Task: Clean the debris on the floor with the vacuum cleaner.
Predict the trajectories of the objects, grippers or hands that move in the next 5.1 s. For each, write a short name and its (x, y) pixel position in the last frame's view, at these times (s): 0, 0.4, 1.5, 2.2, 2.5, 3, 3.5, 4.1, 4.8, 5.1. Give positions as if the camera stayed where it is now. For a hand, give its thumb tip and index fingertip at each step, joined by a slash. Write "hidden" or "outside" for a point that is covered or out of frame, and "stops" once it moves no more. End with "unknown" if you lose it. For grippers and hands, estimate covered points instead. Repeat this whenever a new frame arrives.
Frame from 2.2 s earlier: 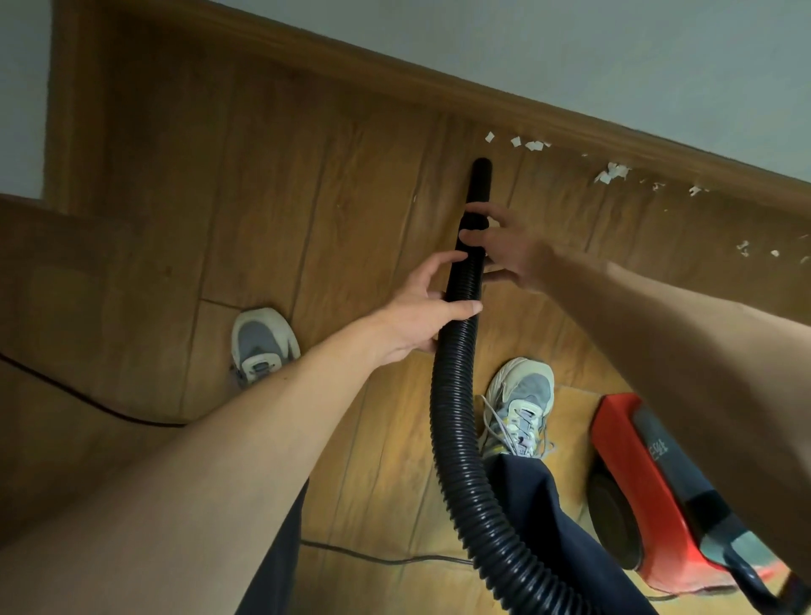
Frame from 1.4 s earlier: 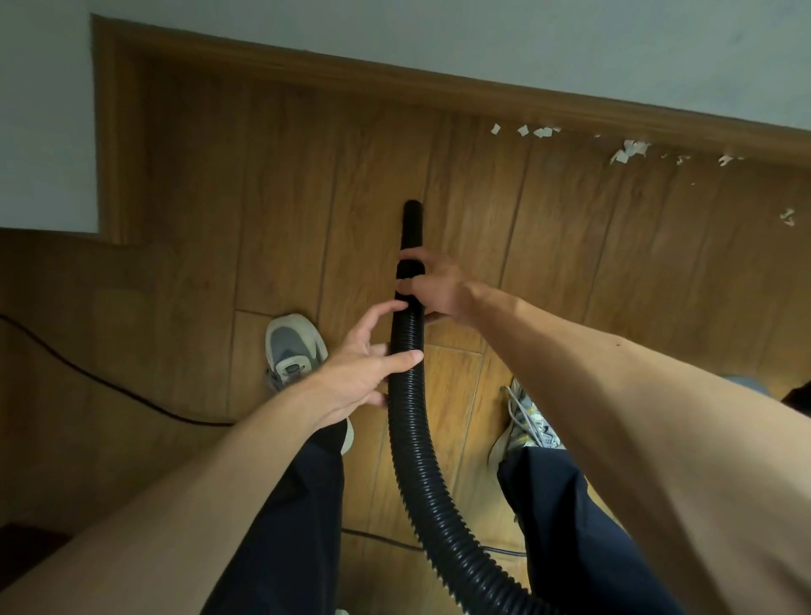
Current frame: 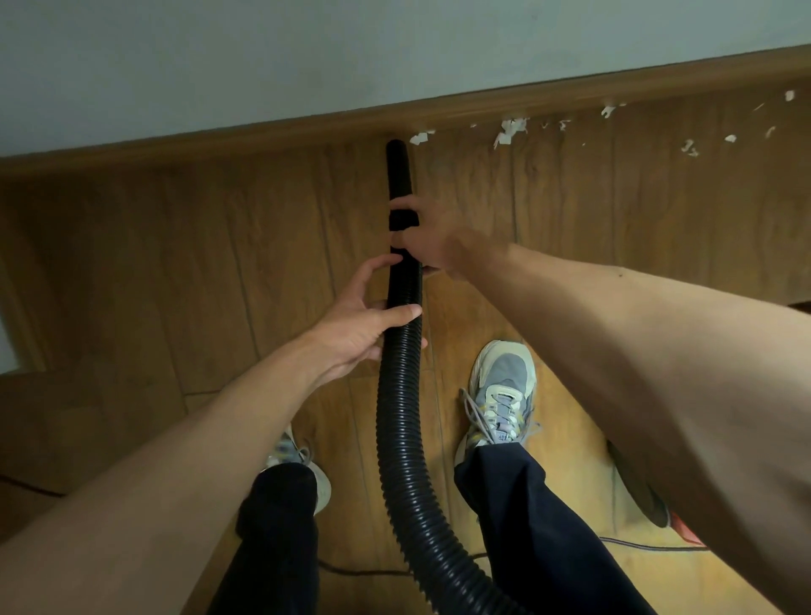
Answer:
black ribbed vacuum hose: (399, 368) (414, 363) (408, 343) (442, 346) (425, 346) (422, 347) (437, 356) (432, 353) (433, 346) (447, 356)
left hand: (422, 318)/(409, 262) (442, 316)/(431, 259) (438, 303)/(432, 250) (481, 302)/(476, 247) (458, 299)/(453, 247) (453, 300)/(444, 249) (470, 314)/(461, 262) (462, 307)/(452, 256) (464, 294)/(454, 245) (478, 311)/(467, 259)
right hand: (396, 238)/(388, 204) (417, 236)/(410, 201) (416, 224)/(411, 189) (461, 225)/(456, 190) (436, 221)/(429, 187) (427, 223)/(418, 189) (447, 236)/(443, 202) (436, 231)/(429, 195) (439, 221)/(432, 186) (457, 232)/(453, 198)

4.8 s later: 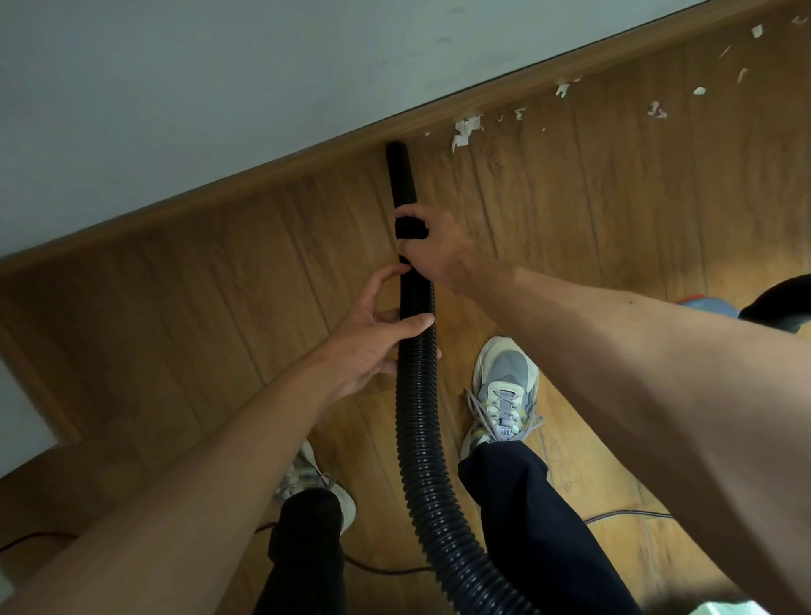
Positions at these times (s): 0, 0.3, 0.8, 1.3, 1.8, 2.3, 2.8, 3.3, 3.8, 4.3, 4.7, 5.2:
black ribbed vacuum hose: (417, 373) (433, 380) (413, 375) (436, 388) (429, 375) (451, 368) (441, 364) (425, 364) (453, 354) (426, 361) (461, 353) (451, 357)
left hand: (434, 324)/(419, 273) (451, 337)/(434, 284) (427, 326)/(413, 274) (457, 352)/(440, 297) (451, 332)/(436, 277) (482, 329)/(476, 271) (468, 320)/(463, 263) (445, 322)/(437, 268) (477, 310)/(468, 255) (444, 320)/(435, 265) (481, 309)/(472, 254) (471, 312)/(462, 258)
right hand: (403, 247)/(392, 211) (423, 255)/(415, 219) (398, 247)/(391, 210) (431, 268)/(423, 232) (420, 250)/(410, 213) (461, 240)/(450, 209) (446, 237)/(444, 200) (414, 247)/(405, 209) (451, 232)/(444, 192) (419, 239)/(405, 201) (462, 229)/(453, 190) (448, 231)/(440, 193)

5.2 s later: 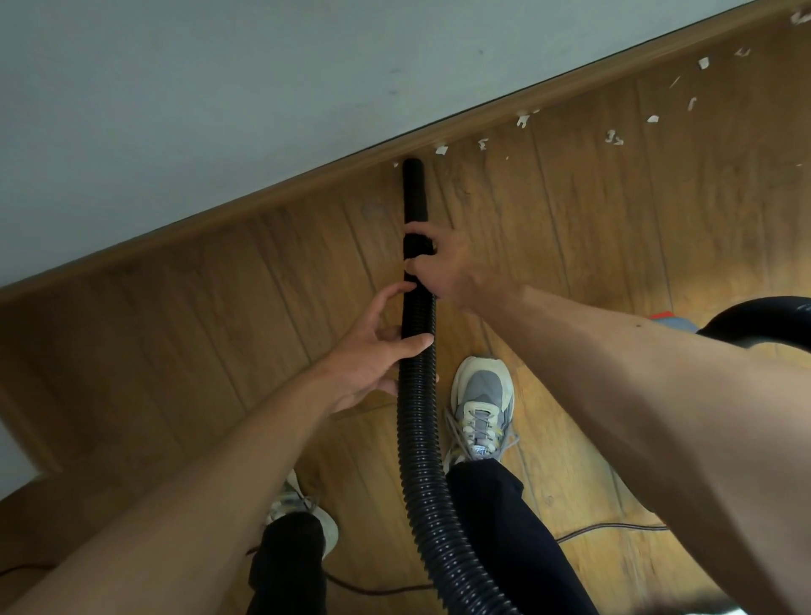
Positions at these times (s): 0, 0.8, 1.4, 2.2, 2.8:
black ribbed vacuum hose: (417, 385) (457, 370) (491, 367) (378, 391) (441, 382)
left hand: (432, 344)/(424, 291) (478, 325)/(472, 272) (521, 326)/(518, 269) (394, 351)/(383, 299) (454, 340)/(440, 286)
right hand: (413, 262)/(405, 224) (461, 243)/(452, 206) (502, 245)/(493, 206) (370, 271)/(361, 234) (424, 260)/(398, 225)

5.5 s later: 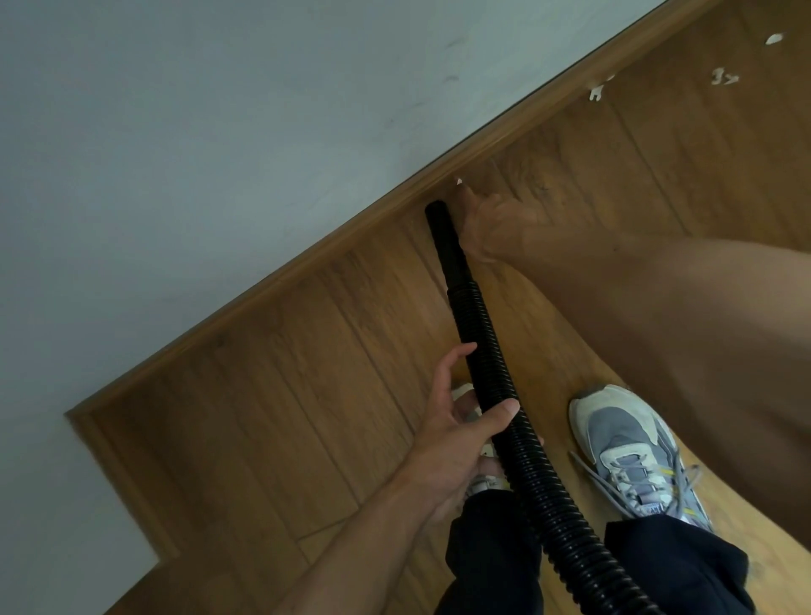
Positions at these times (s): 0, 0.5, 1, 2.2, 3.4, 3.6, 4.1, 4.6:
black ribbed vacuum hose: (511, 434) (523, 435) (540, 465) (518, 467) (554, 422) (584, 404) (620, 378) (681, 338)
left hand: (526, 413)/(497, 348) (534, 409)/(500, 344) (546, 428)/(512, 359) (534, 421)/(492, 337) (584, 375)/(566, 275) (629, 354)/(619, 254) (679, 331)/(661, 233) (754, 278)/(730, 185)

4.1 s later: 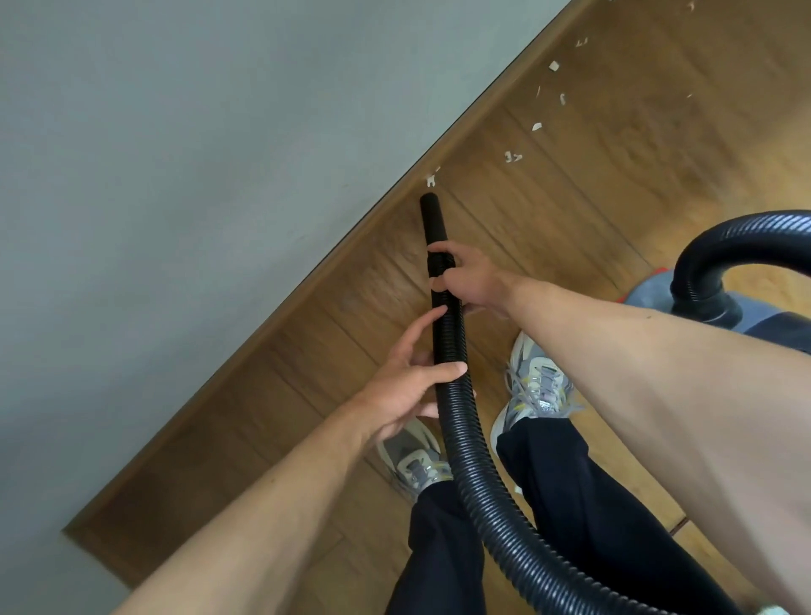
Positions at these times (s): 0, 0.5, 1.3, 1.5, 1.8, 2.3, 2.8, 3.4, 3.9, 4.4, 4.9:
black ribbed vacuum hose: (456, 406) (483, 373) (487, 371) (505, 354) (514, 353) (491, 367) (508, 376) (504, 363) (466, 369) (489, 375) (475, 367)
left hand: (469, 375)/(455, 310) (499, 336)/(486, 273) (506, 337)/(490, 274) (525, 315)/(507, 253) (534, 313)/(514, 254) (509, 335)/(492, 268) (527, 339)/(508, 279) (523, 328)/(507, 267) (489, 340)/(481, 274) (512, 346)/(501, 284) (497, 339)/(483, 275)
right hand: (434, 284)/(424, 247) (463, 252)/(450, 215) (466, 253)/(446, 219) (483, 233)/(468, 197) (487, 235)/(468, 199) (463, 249)/(447, 214) (478, 260)/(460, 227) (482, 248)/(468, 213) (455, 258)/(445, 224) (478, 264)/(466, 229) (458, 256)/(448, 223)

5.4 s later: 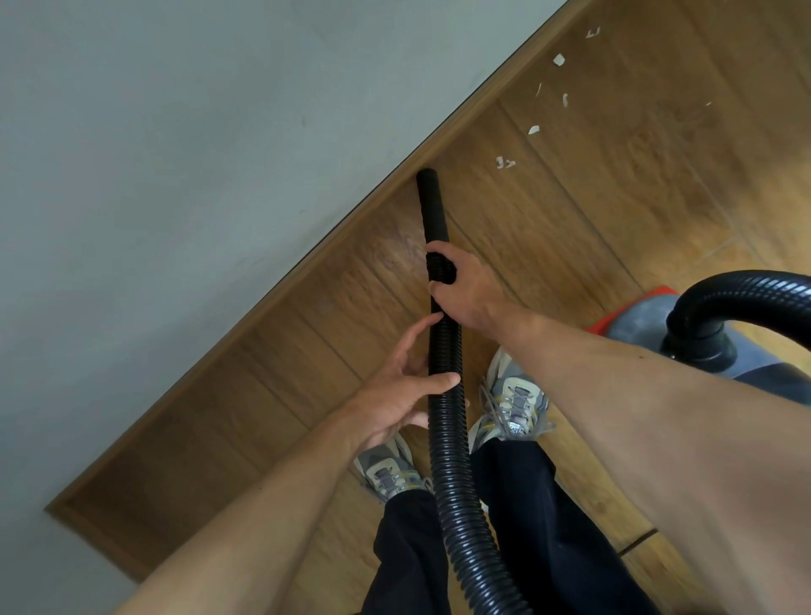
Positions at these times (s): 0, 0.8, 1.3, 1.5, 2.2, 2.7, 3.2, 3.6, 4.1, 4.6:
black ribbed vacuum hose: (446, 406) (467, 411) (484, 403) (497, 407) (483, 418) (515, 391) (544, 363) (548, 337) (514, 311) (530, 289)
left hand: (463, 386)/(452, 315) (477, 389)/(459, 318) (489, 380)/(471, 313) (501, 383)/(482, 315) (493, 394)/(481, 322) (538, 361)/(530, 288) (582, 331)/(584, 251) (587, 298)/(588, 224) (551, 276)/(551, 203) (568, 249)/(568, 169)
right hand: (436, 283)/(425, 245) (445, 281)/(431, 239) (444, 282)/(430, 242) (455, 282)/(441, 246) (475, 286)/(458, 247) (514, 256)/(502, 218) (545, 227)/(532, 187) (547, 200)/(550, 157) (524, 182)/(536, 139) (532, 155)/(537, 110)

